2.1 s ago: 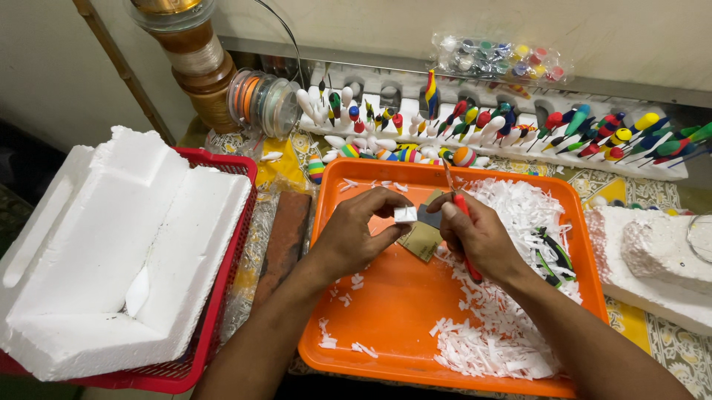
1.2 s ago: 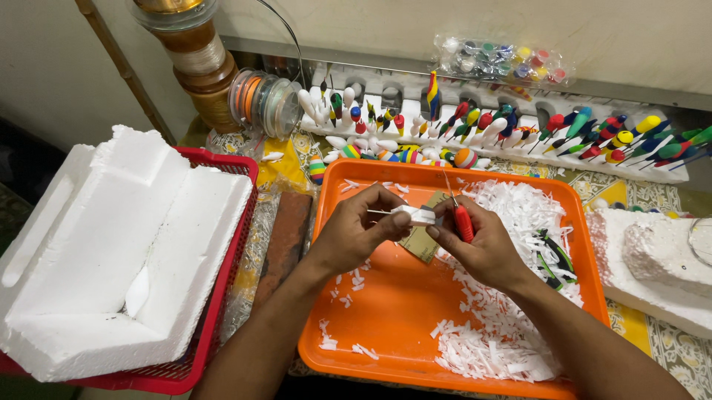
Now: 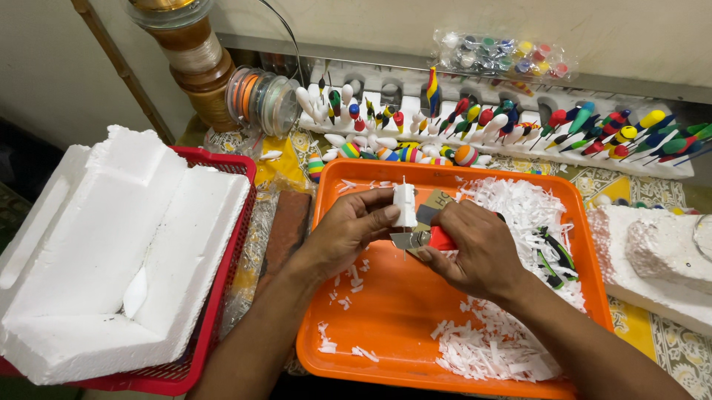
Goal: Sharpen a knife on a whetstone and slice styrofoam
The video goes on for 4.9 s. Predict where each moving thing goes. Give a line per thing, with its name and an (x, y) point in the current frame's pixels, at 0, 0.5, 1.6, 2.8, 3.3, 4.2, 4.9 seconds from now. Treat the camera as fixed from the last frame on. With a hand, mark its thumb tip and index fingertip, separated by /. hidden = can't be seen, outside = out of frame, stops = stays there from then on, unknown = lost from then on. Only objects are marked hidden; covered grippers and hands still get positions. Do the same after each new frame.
small white styrofoam piece on a thin stick: (404, 206) (410, 213) (406, 213) (412, 219) (413, 224) (416, 232) (411, 218)
red-handled knife: (438, 238) (445, 233) (441, 239) (444, 233) (447, 227) (451, 224) (469, 211)
left hand: (403, 209)/(414, 194) (408, 222)/(419, 202) (402, 214)/(414, 200) (404, 225)/(416, 211) (406, 225)/(419, 212) (409, 234)/(421, 221) (409, 230)/(414, 208)
right hand: (417, 250)/(432, 227) (426, 243)/(440, 225) (422, 246)/(440, 232) (424, 242)/(443, 232) (429, 233)/(446, 224) (434, 229)/(449, 219) (450, 220)/(462, 210)

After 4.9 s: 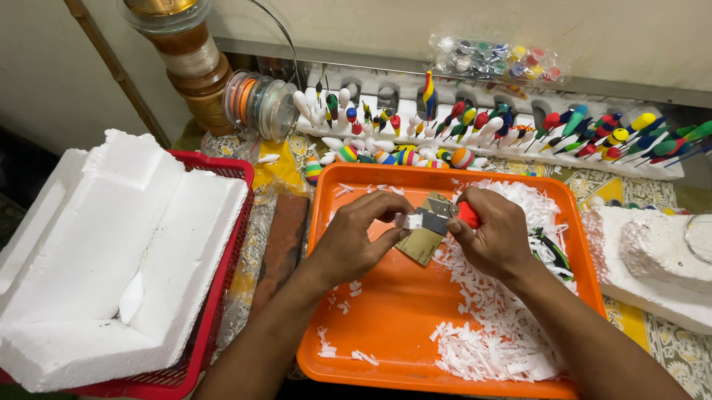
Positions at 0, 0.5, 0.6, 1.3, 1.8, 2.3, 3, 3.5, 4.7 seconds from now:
small white styrofoam piece on a thin stick: (409, 221) (411, 219) (410, 217) (420, 224) (396, 206) (403, 214) (407, 220) (406, 225) (407, 227)
red-handled knife: (466, 213) (468, 213) (465, 219) (452, 238) (443, 226) (437, 236) (440, 240) (436, 249) (445, 237)
left hand: (408, 233)/(413, 211) (407, 229)/(409, 212) (409, 229)/(406, 214) (411, 234)/(417, 204) (389, 203)/(394, 187) (393, 210)/(394, 195) (402, 221)/(406, 204) stops
right hand: (448, 222)/(459, 213) (435, 217)/(448, 210) (432, 230)/(434, 212) (417, 247)/(424, 250) (435, 227)/(432, 224) (426, 234)/(428, 241) (420, 244)/(437, 239) (417, 253)/(432, 248) (426, 240)/(441, 237)

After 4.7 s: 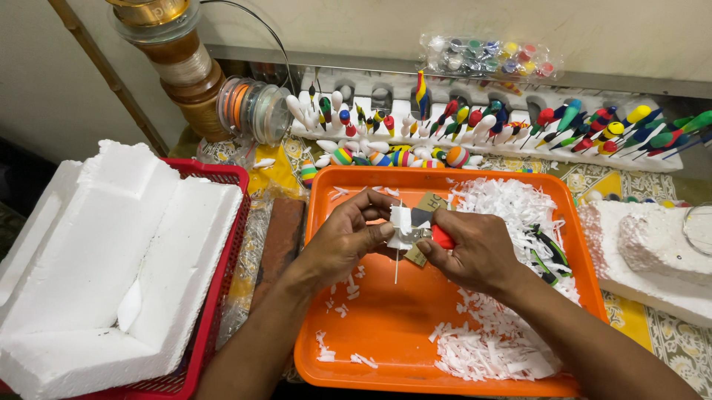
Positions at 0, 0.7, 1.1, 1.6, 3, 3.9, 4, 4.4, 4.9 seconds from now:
left hand: (394, 224)/(400, 206) (396, 229)/(403, 211) (400, 234)/(406, 216) (400, 233)/(406, 215) (406, 240)/(411, 226) (406, 231)/(401, 204) (403, 228)/(400, 202) (398, 225)/(404, 201) (399, 233)/(406, 210)
right hand: (421, 239)/(437, 236) (423, 238)/(440, 231) (422, 237)/(438, 232) (427, 232)/(441, 231) (416, 265)/(435, 239) (421, 250)/(423, 229) (422, 248)/(423, 230) (422, 239)/(429, 229) (421, 242)/(438, 234)

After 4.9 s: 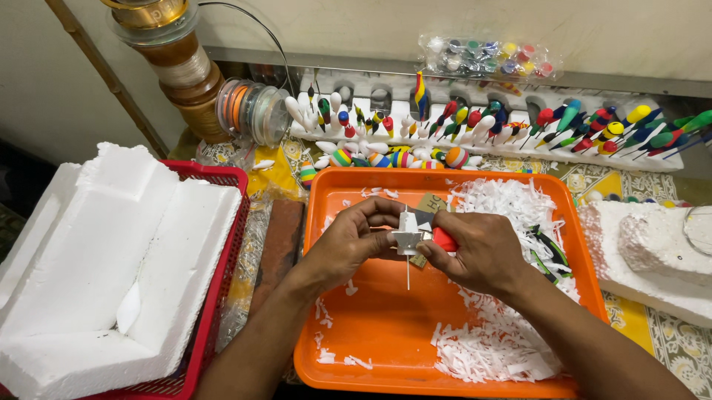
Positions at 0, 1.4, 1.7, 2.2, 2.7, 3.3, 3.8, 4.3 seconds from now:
red-handled knife: (442, 239) (442, 242) (443, 241) (448, 234) (445, 237) (464, 220) (463, 222) (455, 231)
left hand: (398, 234)/(406, 211) (397, 238)/(405, 218) (399, 237)/(406, 218) (399, 238)/(406, 220) (404, 243)/(412, 226) (401, 239)/(405, 215) (404, 232)/(409, 218) (404, 233)/(412, 215)
right hand: (421, 243)/(438, 235) (421, 242)/(440, 240) (423, 244)/(442, 239) (428, 235)/(446, 236) (424, 237)/(442, 240) (445, 218)/(458, 226) (432, 229)/(448, 214) (429, 233)/(427, 212)

